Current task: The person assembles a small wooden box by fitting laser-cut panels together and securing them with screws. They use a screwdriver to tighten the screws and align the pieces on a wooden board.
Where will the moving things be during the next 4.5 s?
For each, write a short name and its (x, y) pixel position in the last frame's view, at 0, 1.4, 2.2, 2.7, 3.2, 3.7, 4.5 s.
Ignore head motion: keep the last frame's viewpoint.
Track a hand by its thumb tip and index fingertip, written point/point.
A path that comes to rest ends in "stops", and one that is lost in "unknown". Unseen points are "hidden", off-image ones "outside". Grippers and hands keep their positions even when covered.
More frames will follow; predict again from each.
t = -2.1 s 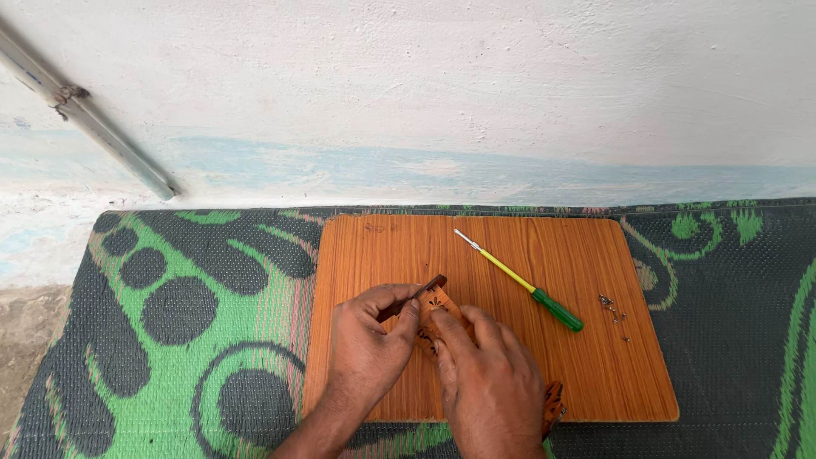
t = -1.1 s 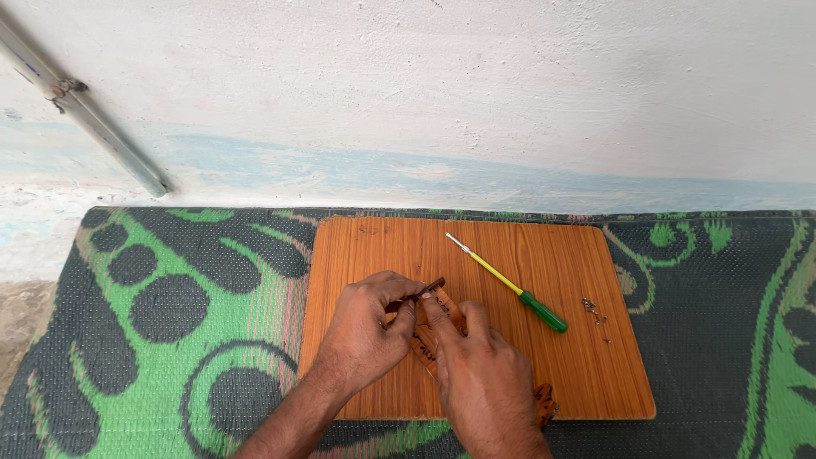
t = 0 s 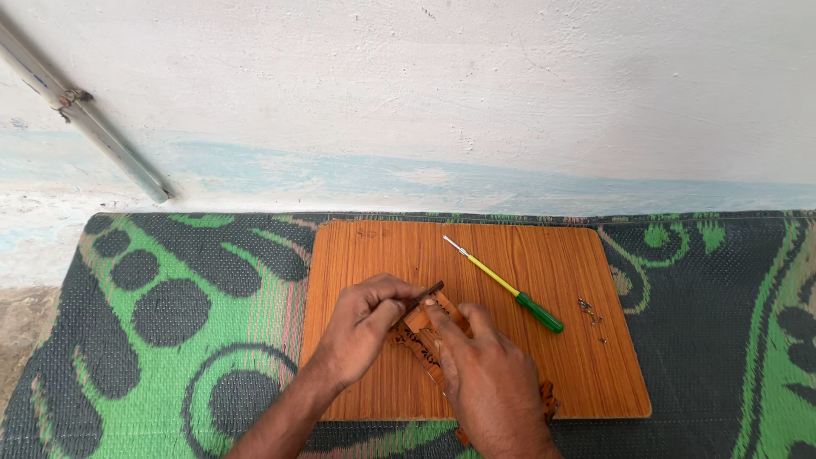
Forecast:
wooden end panel with lettering and flower cutouts: (417, 300) (413, 302) (416, 300) (408, 276) (395, 279) (384, 268) (374, 255)
wooden base panel with carved end piece: (482, 366) (462, 369) (466, 373) (460, 345) (444, 350) (436, 358) (445, 339)
wooden side rail with vine cutouts: (449, 319) (471, 362) (475, 367) (424, 361) (375, 406) stops
wooden side rail with vine cutouts: (425, 354) (448, 377) (454, 379) (440, 331) (426, 284) (418, 289) (401, 272)
left hand: (397, 301)/(420, 298) (417, 309)/(431, 291) (415, 309)/(424, 289) (385, 292)/(405, 274) (378, 295)/(391, 280) (358, 280)/(364, 269) (344, 272)/(348, 261)
right hand: (438, 351)/(434, 300) (506, 392)/(536, 346) (574, 388)/(553, 364) (553, 387)/(547, 334) (495, 389)/(496, 346) (433, 431)/(490, 336) (485, 400)/(524, 344)

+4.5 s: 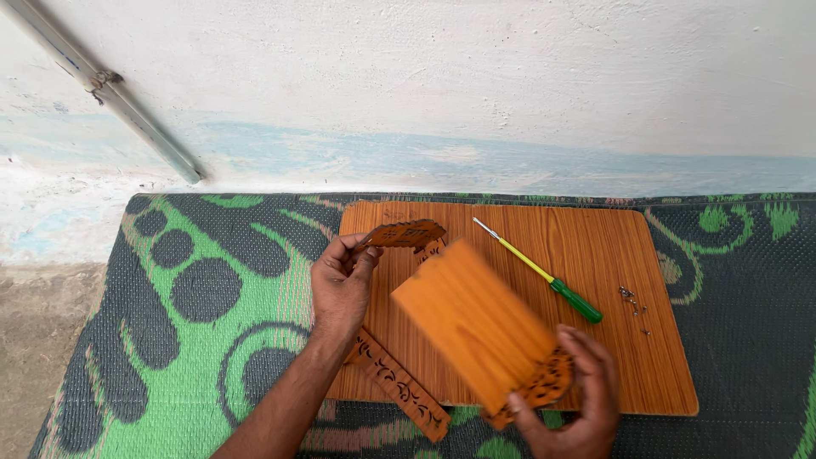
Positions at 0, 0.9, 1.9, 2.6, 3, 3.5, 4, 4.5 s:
wooden end panel with lettering and flower cutouts: (403, 235) (412, 246) (430, 238) (428, 239) (428, 238) (419, 242) stops
wooden base panel with carved end piece: (476, 324) (493, 317) (481, 316) (478, 316) (477, 317) (478, 331) stops
wooden side rail with vine cutouts: (431, 252) (455, 239) hidden hidden hidden (462, 245) stops
left hand: (372, 251)/(376, 241) (381, 273)/(384, 241) (423, 267)/(429, 258) (420, 265)/(426, 259) (419, 262)/(428, 258) (414, 266)/(429, 268) (413, 273)/(431, 278) (412, 275)/(429, 275)
right hand: (517, 389)/(562, 334) (533, 369)/(577, 326) (554, 394)/(603, 310) (619, 365)/(588, 308) (584, 354)/(572, 313) (574, 353)/(566, 325) (571, 350)/(557, 317) (562, 366)/(546, 336)

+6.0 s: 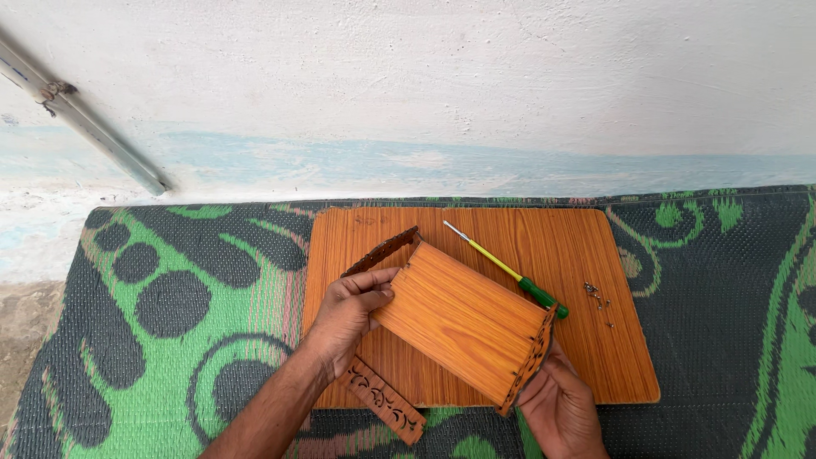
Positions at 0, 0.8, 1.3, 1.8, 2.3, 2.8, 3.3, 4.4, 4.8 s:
wooden end panel with lettering and flower cutouts: (381, 252) (381, 252) (381, 252) (371, 245) (312, 225) (364, 242) (371, 256) (391, 308) (390, 311)
wooden base panel with carved end piece: (462, 323) (447, 325) (440, 346) (480, 306) (482, 324) (473, 318) (466, 319) (467, 332) (467, 332)
wooden side rail with vine cutouts: (427, 251) (427, 251) (427, 251) (423, 267) (388, 197) (448, 200) (465, 224) (501, 272) (496, 277)
left hand: (386, 292)/(402, 275) (387, 279)/(396, 259) (397, 282)/(400, 273) (358, 271)/(350, 248) (297, 242)/(296, 238) (343, 250)/(350, 253) (348, 254)/(359, 262) (377, 266)/(400, 272) (377, 268)/(418, 279)
right hand: (547, 354)/(533, 327) (563, 330)/(530, 316) (471, 314)/(466, 329) (515, 281)/(497, 295) (509, 288)/(495, 304) (497, 293)/(491, 304) (503, 295)/(503, 279) (504, 285)/(498, 284) (497, 290)/(493, 287)

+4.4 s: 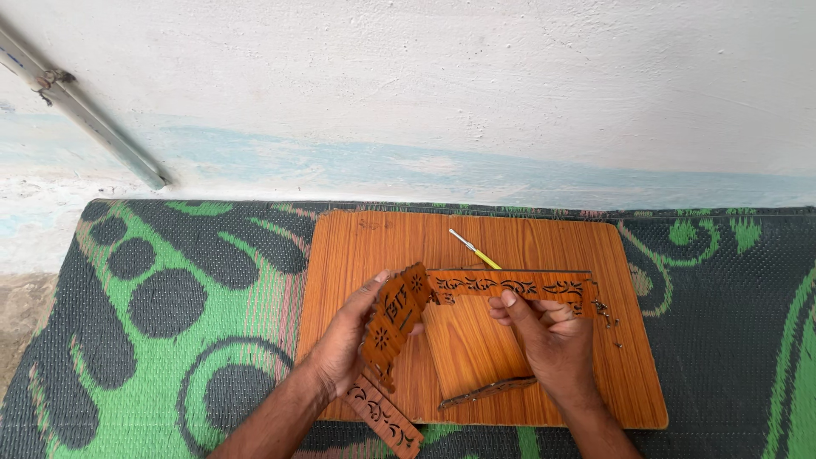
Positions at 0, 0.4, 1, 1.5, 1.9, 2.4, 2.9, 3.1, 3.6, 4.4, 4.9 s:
wooden end panel with lettering and flower cutouts: (393, 319) (392, 323) (389, 325) (394, 338) (389, 338) (389, 343) (384, 343) (386, 347) (406, 346) (479, 283) (463, 266)
wooden side rail with vine cutouts: (507, 287) (503, 292) (501, 291) (495, 287) (491, 288) (492, 287) (491, 291) (493, 294) (492, 287) (495, 326) (483, 330)
left hand: (381, 274)/(403, 280) (381, 276)/(422, 289) (382, 296)/(416, 298) (401, 309)/(417, 297) (406, 313)/(419, 302) (405, 309)/(419, 297) (402, 295)/(413, 289) (399, 293)/(413, 291) (400, 294)/(424, 291) (419, 302)/(429, 274) (434, 335)/(462, 314)
right hand: (509, 300)/(503, 298) (502, 304)/(498, 301) (501, 302)/(494, 304) (501, 300)/(493, 301) (495, 303)/(489, 305) (495, 302)/(488, 305) (492, 304)/(487, 305) (492, 304)/(486, 306) (500, 297)/(488, 303) (509, 308)/(500, 303) (493, 302)/(472, 314)

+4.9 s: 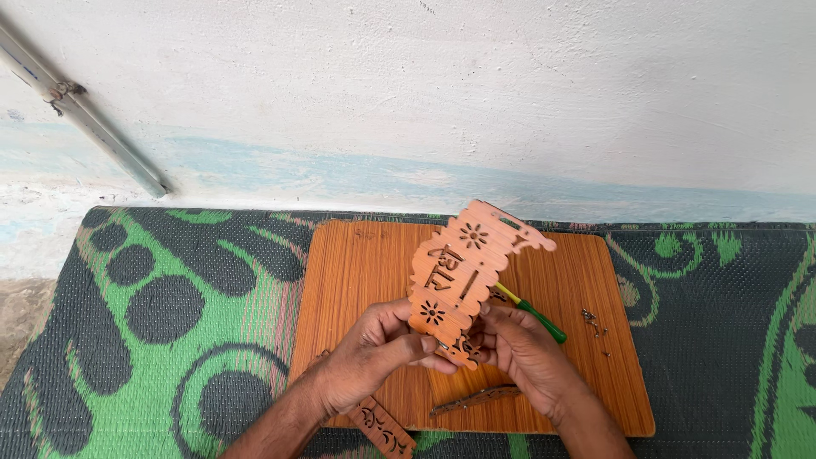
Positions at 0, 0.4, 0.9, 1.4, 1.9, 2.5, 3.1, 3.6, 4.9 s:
wooden end panel with lettering and flower cutouts: (459, 272) (425, 254) (417, 245) (410, 241) (409, 240) (402, 242) (403, 250) (408, 252) (426, 276)
wooden base panel with carved end piece: (467, 376) (467, 376) (465, 312) (488, 295) stops
wooden side rail with vine cutouts: (370, 419) (370, 419) (370, 419) (353, 404) (374, 389) (416, 348) (442, 344) stops
wooden side rail with vine cutouts: (478, 334) hidden hidden hidden hidden hidden hidden hidden (398, 247)
small metal screw: hidden hidden hidden hidden hidden hidden hidden (592, 313) (442, 328)
left hand: (430, 339)/(458, 318) (403, 315)/(420, 296) (396, 302)/(414, 286) (388, 301)/(408, 285) (388, 300)/(408, 286) (387, 301)/(407, 288) (386, 306)/(407, 296) (389, 308)/(408, 297) (424, 333)/(431, 316)
right hand: (489, 307)/(468, 320) (463, 390)/(461, 351) (491, 373)/(497, 349) (368, 453)/(375, 416) (394, 428)/(395, 396) (424, 389)/(432, 367) (574, 288)/(578, 287) (598, 317)/(601, 310) (450, 340)/(457, 329)

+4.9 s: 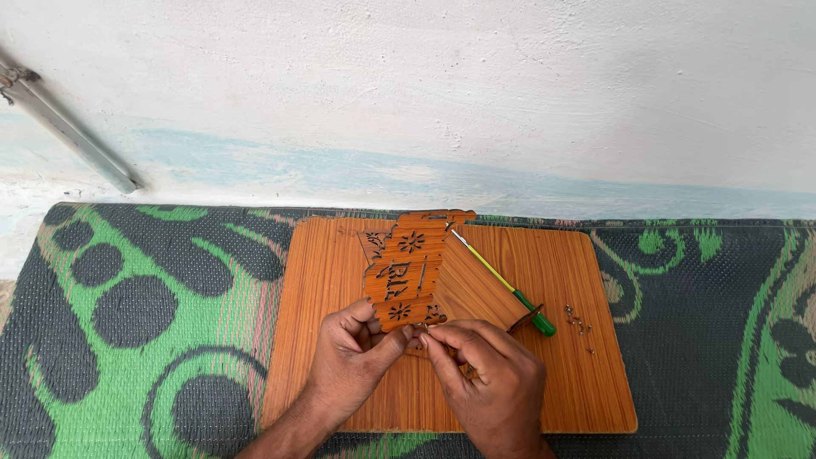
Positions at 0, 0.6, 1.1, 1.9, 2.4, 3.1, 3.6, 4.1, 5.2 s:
wooden end panel with lettering and flower cutouts: (408, 274) (402, 286) (403, 291) (390, 278) (401, 284) (417, 289) (376, 296) stops
small metal screw: (423, 328) (427, 327) (428, 327) (429, 329) (427, 349) (423, 367) (408, 365) (398, 365) (399, 363)
left hand: (405, 333)/(413, 315) (405, 335)/(411, 321) (409, 338)/(415, 322) (404, 335)/(412, 319) (405, 341)/(416, 327) (362, 295)/(409, 304) (385, 312)/(389, 311) (383, 317)/(388, 315) (381, 316)/(389, 319)
right hand: (431, 340)/(438, 329) (433, 339)/(442, 331) (432, 336)/(446, 324) (448, 330)/(474, 281) (468, 322)/(434, 321) (445, 337)/(429, 341) (443, 344)/(441, 329) (404, 380)/(410, 363) (407, 376)/(412, 363)

